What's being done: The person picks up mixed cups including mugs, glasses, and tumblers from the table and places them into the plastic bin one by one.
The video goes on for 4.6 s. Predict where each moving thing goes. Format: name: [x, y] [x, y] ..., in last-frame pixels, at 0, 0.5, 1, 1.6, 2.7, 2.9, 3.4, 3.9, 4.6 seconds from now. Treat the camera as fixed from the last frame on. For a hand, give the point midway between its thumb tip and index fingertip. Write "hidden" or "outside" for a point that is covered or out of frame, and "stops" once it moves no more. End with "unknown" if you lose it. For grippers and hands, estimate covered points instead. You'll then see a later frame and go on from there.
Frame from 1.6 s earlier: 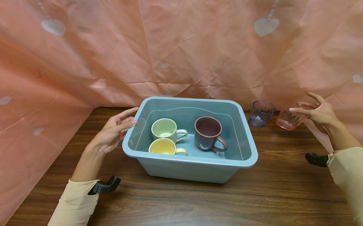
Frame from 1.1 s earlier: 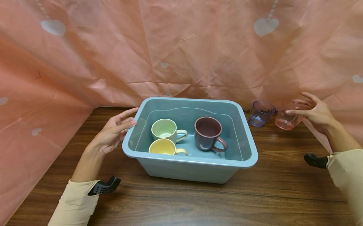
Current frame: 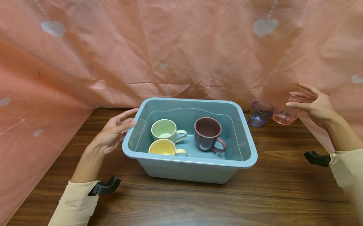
clear pink tumbler: [288, 110] [289, 110] [287, 109] [282, 104] [274, 102] [273, 102] [271, 100] [269, 97] [266, 94]
right hand: [298, 93] [299, 93] [296, 91] [289, 86] [279, 86] [278, 86] [277, 84] [276, 80] [274, 76]

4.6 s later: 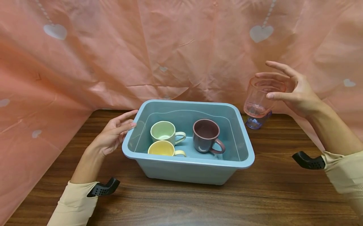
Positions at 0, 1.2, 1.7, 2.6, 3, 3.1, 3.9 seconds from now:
clear pink tumbler: [262, 97] [252, 100] [247, 105] [234, 113] [229, 118] [228, 119] hidden
right hand: [270, 79] [261, 83] [254, 88] [237, 100] [231, 105] [230, 106] unknown

